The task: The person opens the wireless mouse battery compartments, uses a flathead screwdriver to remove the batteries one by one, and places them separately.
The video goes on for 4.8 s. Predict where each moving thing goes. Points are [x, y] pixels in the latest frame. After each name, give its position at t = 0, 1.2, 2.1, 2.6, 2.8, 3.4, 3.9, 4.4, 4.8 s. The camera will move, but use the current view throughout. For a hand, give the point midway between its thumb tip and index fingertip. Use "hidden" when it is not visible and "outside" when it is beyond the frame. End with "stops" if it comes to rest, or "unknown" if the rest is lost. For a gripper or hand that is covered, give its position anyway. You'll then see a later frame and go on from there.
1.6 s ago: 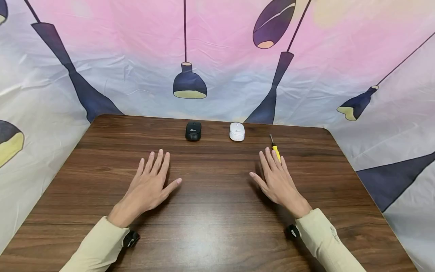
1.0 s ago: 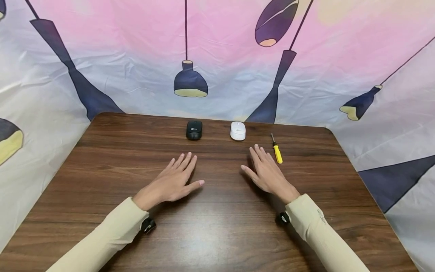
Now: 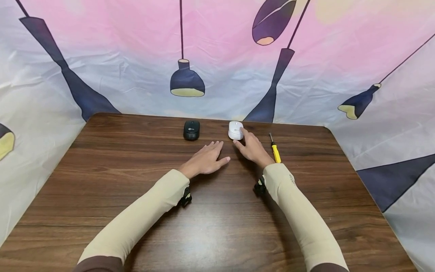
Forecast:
white wireless mouse: [235, 130] [231, 137] [226, 148] [224, 155] [224, 155] [223, 155] [223, 158] [222, 164] [221, 166]
left hand: [220, 150] [216, 149] [217, 151] [215, 156] [215, 158] [216, 159] [217, 160] [216, 170] [215, 170]
right hand: [233, 134] [227, 140] [222, 151] [220, 157] [219, 157] [220, 159] [220, 162] [220, 168] [219, 168]

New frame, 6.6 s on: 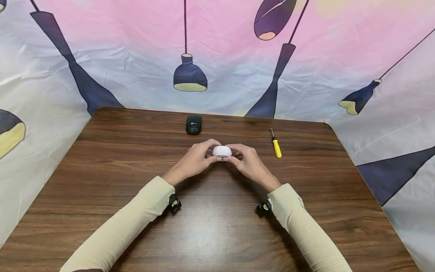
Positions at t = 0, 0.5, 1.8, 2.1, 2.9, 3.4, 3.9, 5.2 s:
white wireless mouse: [222, 153] [221, 157] [218, 159] [218, 159] [219, 160] [218, 158] [218, 161] [218, 163]
white battery cover: hidden hidden [221, 147] [221, 147] [221, 148] [222, 145] [224, 138] [234, 134]
right hand: [220, 153] [219, 150] [215, 150] [215, 151] [217, 151] [218, 148] [221, 141] [231, 133]

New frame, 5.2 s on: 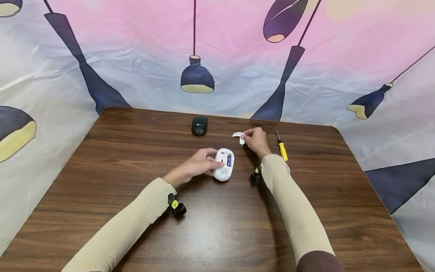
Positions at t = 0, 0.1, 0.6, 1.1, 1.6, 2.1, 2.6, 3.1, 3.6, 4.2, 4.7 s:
white wireless mouse: [224, 165] [223, 165] [222, 164] [220, 162] [219, 160] [219, 160] [219, 157] [219, 156] [218, 154] stops
yellow-handled flathead screwdriver: [281, 146] [281, 146] [281, 146] [281, 146] [281, 146] [281, 146] [281, 147] [282, 149] [280, 144] [269, 138] [260, 139]
blue battery: [229, 160] [228, 160] [227, 160] [226, 159] [225, 157] [225, 157] [224, 155] stops
left hand: [216, 160] [216, 160] [215, 159] [214, 156] [215, 159] [215, 159] [214, 158] [214, 156] [212, 155] [210, 152] [209, 151]
right hand: [237, 135] [237, 134] [236, 134] [243, 131] [260, 131] [273, 140] [276, 155] [278, 156] [280, 148] [273, 139] [263, 137]

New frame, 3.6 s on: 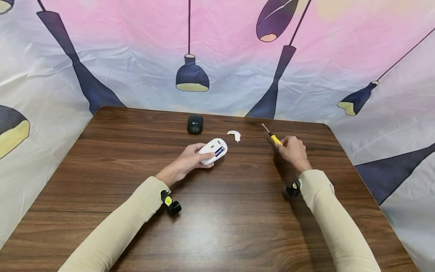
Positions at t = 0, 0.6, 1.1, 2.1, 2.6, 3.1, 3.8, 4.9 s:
yellow-handled flathead screwdriver: [274, 138] [264, 132] [255, 132] [242, 140] [240, 144] [239, 146] [247, 144] [251, 151]
right hand: [274, 145] [267, 136] [258, 134] [243, 137] [240, 141] [237, 144] [248, 145] [251, 155]

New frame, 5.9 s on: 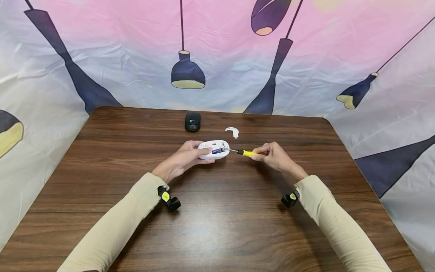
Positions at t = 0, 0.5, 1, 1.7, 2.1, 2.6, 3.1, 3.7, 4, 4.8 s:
yellow-handled flathead screwdriver: [246, 153] [247, 154] [248, 148] [257, 138] [265, 138] [271, 140] stops
right hand: [247, 156] [246, 157] [250, 152] [261, 148] [266, 148] [269, 149] [269, 149] [261, 145] [247, 145] [220, 152]

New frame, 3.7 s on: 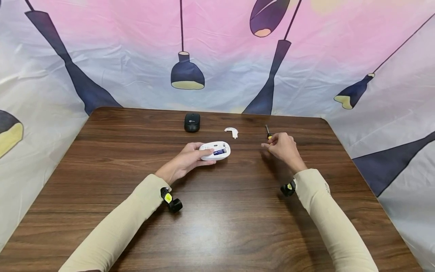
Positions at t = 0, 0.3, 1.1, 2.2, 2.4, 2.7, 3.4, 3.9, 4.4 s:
blue battery: [220, 152] [220, 152] [220, 153] [220, 155] [220, 154] [219, 154] [222, 154] [229, 150] [242, 143]
right hand: [260, 145] [246, 145] [220, 152] [219, 154] [219, 153] [218, 153] [222, 152] [229, 147] [242, 140]

